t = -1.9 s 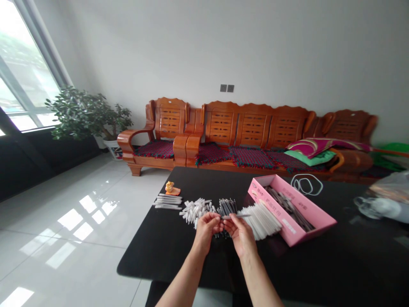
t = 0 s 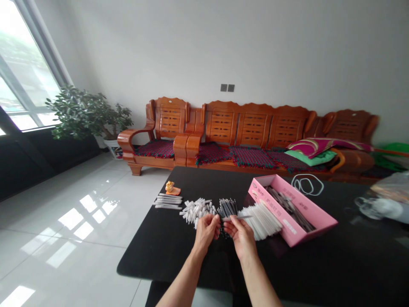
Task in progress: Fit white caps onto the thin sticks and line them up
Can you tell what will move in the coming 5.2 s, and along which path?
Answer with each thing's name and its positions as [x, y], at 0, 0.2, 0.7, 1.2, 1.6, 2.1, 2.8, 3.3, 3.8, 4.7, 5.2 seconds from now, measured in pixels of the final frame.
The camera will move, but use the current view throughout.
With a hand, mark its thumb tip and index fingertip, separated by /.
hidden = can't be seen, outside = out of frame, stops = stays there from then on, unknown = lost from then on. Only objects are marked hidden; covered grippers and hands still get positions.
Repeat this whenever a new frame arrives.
left hand: [220, 216]/[220, 223] [222, 218]/[220, 222] [223, 219]/[221, 220] [222, 217]/[220, 218] [222, 217]/[220, 220] [221, 216]/[220, 220] [223, 219]/[220, 222] [223, 219]/[220, 223] [223, 220]/[221, 225] [205, 225]/[208, 225] [208, 227]/[211, 226]
right hand: [231, 216]/[232, 217] [231, 216]/[232, 216] [231, 216]/[232, 216] [231, 216]/[232, 216] [231, 216]/[232, 216] [231, 216]/[232, 216] [230, 217]/[232, 217] [230, 217]/[231, 217] [231, 217]/[232, 218] [233, 223]/[231, 227] [230, 223]/[230, 228]

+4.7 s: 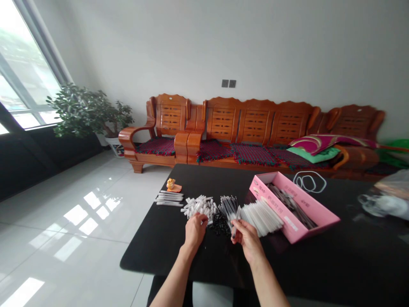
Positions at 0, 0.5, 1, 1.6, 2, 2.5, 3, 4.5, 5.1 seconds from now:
translucent white pen barrel (first): [236, 222] [234, 222] [231, 223] [222, 220] [220, 220] [216, 218] [213, 218] [170, 203] [169, 204]
white pen cap (first): hidden [208, 217] [204, 211] [206, 209] [207, 203] [206, 206] [207, 209] [161, 201] [160, 203]
left hand: [206, 221]/[209, 221] [209, 223]/[212, 223] [210, 210]/[208, 209] [208, 210]/[208, 208] [207, 207]/[207, 199] [206, 206]/[205, 203] [207, 205]/[207, 209] [157, 196]/[155, 195] [159, 199]/[158, 196]
right hand: [234, 219]/[232, 224] [232, 220]/[231, 224] [231, 219]/[226, 221] [223, 222]/[218, 224] [222, 224]/[217, 226] [219, 225]/[215, 229] [217, 223]/[218, 234] [226, 225]/[222, 227] [254, 225]/[254, 225]

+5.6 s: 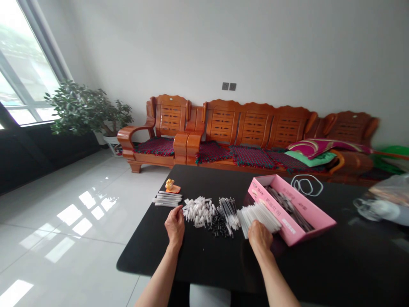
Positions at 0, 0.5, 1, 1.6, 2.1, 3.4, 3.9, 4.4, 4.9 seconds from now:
translucent white pen barrel (second): hidden [242, 221] [241, 220] [235, 226] stops
left hand: [182, 211]/[183, 207] [187, 212]/[190, 209] [191, 214]/[194, 211] [215, 223]/[215, 223] [212, 219]/[214, 221] [211, 218]/[213, 219] [213, 218]/[214, 219] [215, 219]/[215, 220] [216, 214]/[216, 215]
right hand: [254, 226]/[252, 229] [243, 226]/[245, 228] [239, 224]/[238, 229] [233, 227]/[233, 232] stops

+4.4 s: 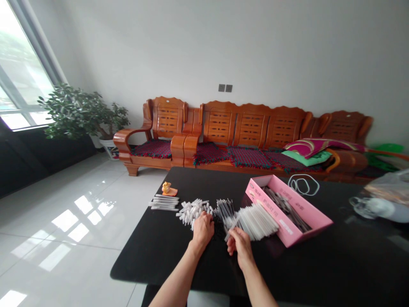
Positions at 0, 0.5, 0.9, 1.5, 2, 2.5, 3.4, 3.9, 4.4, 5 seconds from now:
translucent white pen barrel (second): [232, 229] [232, 227] [232, 218] [237, 226] [239, 230] [241, 231] [239, 225] [237, 217] [237, 217] [233, 216]
thin dark ink refill: hidden hidden hidden hidden hidden [227, 221] [213, 211] [203, 211] [208, 213] [219, 215]
left hand: [212, 222]/[212, 222] [213, 217]/[214, 217] [212, 219]/[214, 219] [206, 223]/[209, 224] [221, 228]/[227, 227] [226, 233]/[229, 236] [212, 210]/[212, 209] [198, 210]/[195, 209] [204, 210]/[201, 210] [214, 213]/[212, 212]
right hand: [230, 229]/[230, 235] [230, 228]/[230, 234] [227, 217]/[228, 221] [234, 224]/[235, 229] [236, 228]/[237, 233] [238, 229]/[238, 234] [237, 224]/[237, 227] [234, 218]/[233, 216] [233, 217]/[232, 216] [227, 216]/[226, 217]

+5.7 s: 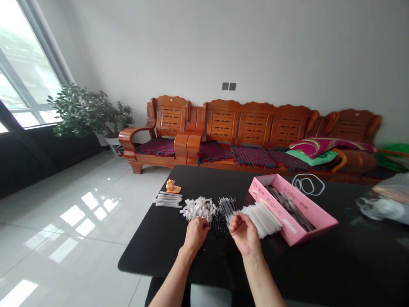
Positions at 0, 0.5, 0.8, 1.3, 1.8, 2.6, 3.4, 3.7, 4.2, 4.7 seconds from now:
translucent white pen barrel (second): [241, 212] [239, 213] [234, 215] stops
small black pen end piece: [209, 223] [211, 224] [214, 219] [217, 219] stops
left hand: [208, 228]/[210, 228] [213, 224]/[212, 226] [215, 218]/[215, 219] [217, 220]/[217, 222] [218, 218]/[217, 222] [218, 212]/[219, 220] [221, 216]/[218, 218] [220, 214]/[218, 223] [220, 216]/[218, 221] [221, 217]/[217, 221]
right hand: [238, 214]/[238, 214] [236, 215]/[237, 216] [230, 214]/[229, 217] stops

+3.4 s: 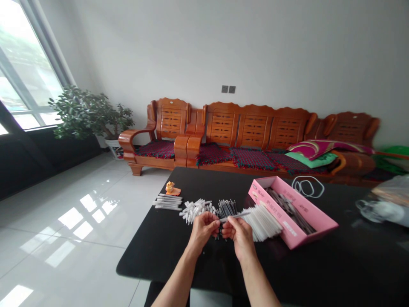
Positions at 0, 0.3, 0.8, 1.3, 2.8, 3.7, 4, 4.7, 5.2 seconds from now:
translucent white pen barrel (second): [235, 217] [234, 217] [234, 217] [234, 217] [239, 222] [224, 225] [207, 228] [208, 223] [206, 221]
white pen cap (second): hidden hidden hidden hidden [185, 212] [187, 209] [193, 208] [201, 210] [203, 210]
small black pen end piece: [219, 221] [219, 221] [219, 221] [219, 221] [228, 232] [223, 246] hidden hidden hidden
left hand: [221, 219]/[218, 221] [220, 217]/[218, 227] [220, 219]/[217, 224] [221, 220]/[217, 224] [187, 216]/[188, 215] [191, 212]/[190, 208] [196, 207]/[196, 203] [201, 207]/[202, 210] [203, 206]/[203, 211]
right hand: [229, 215]/[228, 222] [228, 215]/[228, 221] [228, 216]/[228, 222] [227, 216]/[227, 221] [233, 222]/[235, 223] [221, 226]/[218, 227] [210, 229]/[208, 238] [211, 226]/[213, 239] unknown

